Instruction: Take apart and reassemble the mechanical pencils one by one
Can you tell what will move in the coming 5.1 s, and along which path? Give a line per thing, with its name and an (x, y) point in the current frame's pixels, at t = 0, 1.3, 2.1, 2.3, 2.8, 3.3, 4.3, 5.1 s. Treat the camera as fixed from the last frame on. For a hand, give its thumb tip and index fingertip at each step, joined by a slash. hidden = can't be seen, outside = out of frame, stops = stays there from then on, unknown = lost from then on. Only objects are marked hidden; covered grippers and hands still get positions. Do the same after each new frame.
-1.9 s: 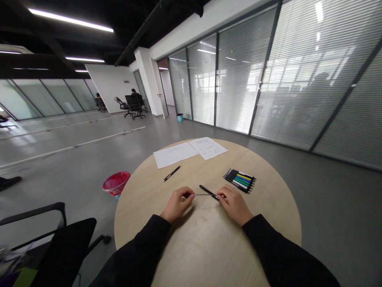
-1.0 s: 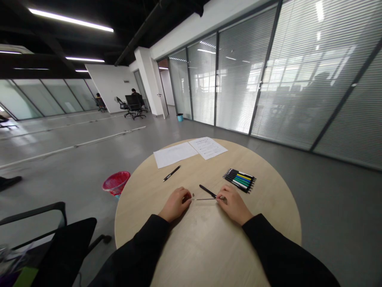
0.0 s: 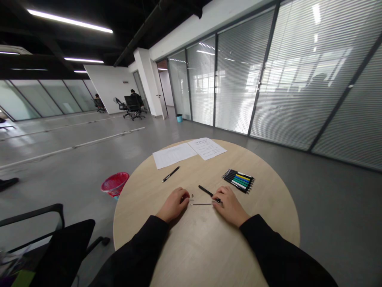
black mechanical pencil barrel: (209, 193) (209, 193) (211, 186) (212, 185) (213, 184) (213, 184) (212, 188) (206, 196)
thin pencil lead tube: (202, 204) (202, 204) (202, 204) (201, 204) (202, 207) (188, 186) (191, 188) (193, 192)
left hand: (187, 199)/(189, 200) (182, 197)/(185, 196) (193, 203)/(194, 201) (197, 207)/(197, 205) (197, 203)/(196, 209) (183, 188)/(184, 191) (184, 189)/(185, 191) (193, 192)/(193, 191)
right hand: (216, 201)/(213, 201) (221, 196)/(219, 197) (221, 192)/(220, 194) (222, 192)/(220, 192) (222, 191)/(222, 191) (224, 188)/(224, 188) (223, 189)/(223, 189) (218, 202)/(212, 201)

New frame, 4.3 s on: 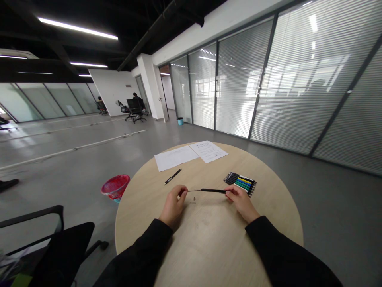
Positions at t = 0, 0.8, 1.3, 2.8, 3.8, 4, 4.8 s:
black mechanical pencil barrel: (214, 191) (208, 199) (210, 195) (211, 192) (210, 195) stops
tiny metal spring: (193, 203) (193, 203) (193, 203) hidden (192, 192) (193, 192) (195, 194)
left hand: (187, 191)/(187, 194) (195, 195)/(195, 193) (190, 197)/(191, 199) (191, 196)/(191, 199) (190, 191)/(189, 192) (191, 191)/(190, 192) (195, 195)/(194, 195)
right hand: (225, 192)/(225, 192) (220, 205)/(214, 204) (221, 201)/(217, 201) (221, 199)/(218, 198) (221, 201)/(216, 199) stops

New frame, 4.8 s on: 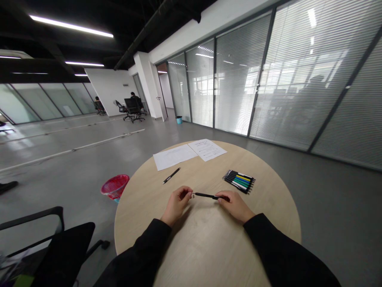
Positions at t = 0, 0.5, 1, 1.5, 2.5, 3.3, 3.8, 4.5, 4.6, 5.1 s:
small silver pencil tip: (193, 197) (193, 197) hidden hidden hidden (190, 190) (191, 192) stops

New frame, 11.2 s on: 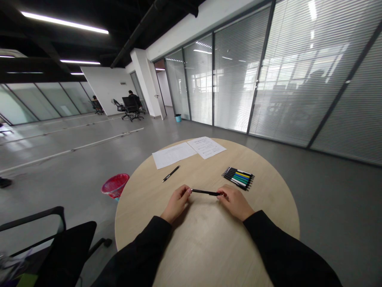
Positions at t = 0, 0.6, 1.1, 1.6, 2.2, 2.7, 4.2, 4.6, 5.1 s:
black mechanical pencil barrel: (207, 192) (230, 184) (234, 184) stops
black mechanical pencil with label: (171, 174) (171, 174) (171, 174) (171, 174) (171, 174) (171, 174) (171, 174) (202, 182) (200, 196)
left hand: (192, 190)/(190, 196) (194, 193)/(192, 198) (194, 195)/(193, 199) (194, 195)/(193, 200) (194, 195)/(193, 200) (180, 187)/(181, 184) (201, 205)/(205, 190) (189, 194)/(192, 190) (188, 196)/(190, 196)
right hand: (219, 196)/(218, 196) (240, 191)/(240, 192) (245, 191)/(244, 190) (246, 192)/(248, 193) (244, 191)/(246, 193) (244, 189)/(247, 189) (214, 201)/(213, 193) (210, 190)/(210, 190) (214, 194)/(212, 195)

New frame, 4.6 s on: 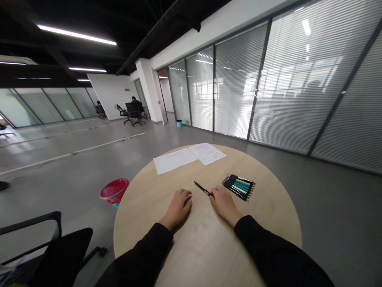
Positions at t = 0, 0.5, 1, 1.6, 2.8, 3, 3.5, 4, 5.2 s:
black mechanical pencil with label: (203, 189) (201, 203) (200, 203) (202, 198) (203, 192) stops
left hand: (190, 200)/(192, 196) (189, 202)/(191, 203) (186, 201)/(189, 203) (188, 201)/(189, 202) (189, 195)/(189, 195) stops
right hand: (211, 197)/(211, 197) (215, 201)/(213, 202) (218, 200)/(214, 201) (217, 198)/(216, 199) (218, 191)/(218, 191) (218, 191)/(218, 192) (218, 191)/(218, 192) (219, 191)/(218, 194) (219, 190)/(219, 196)

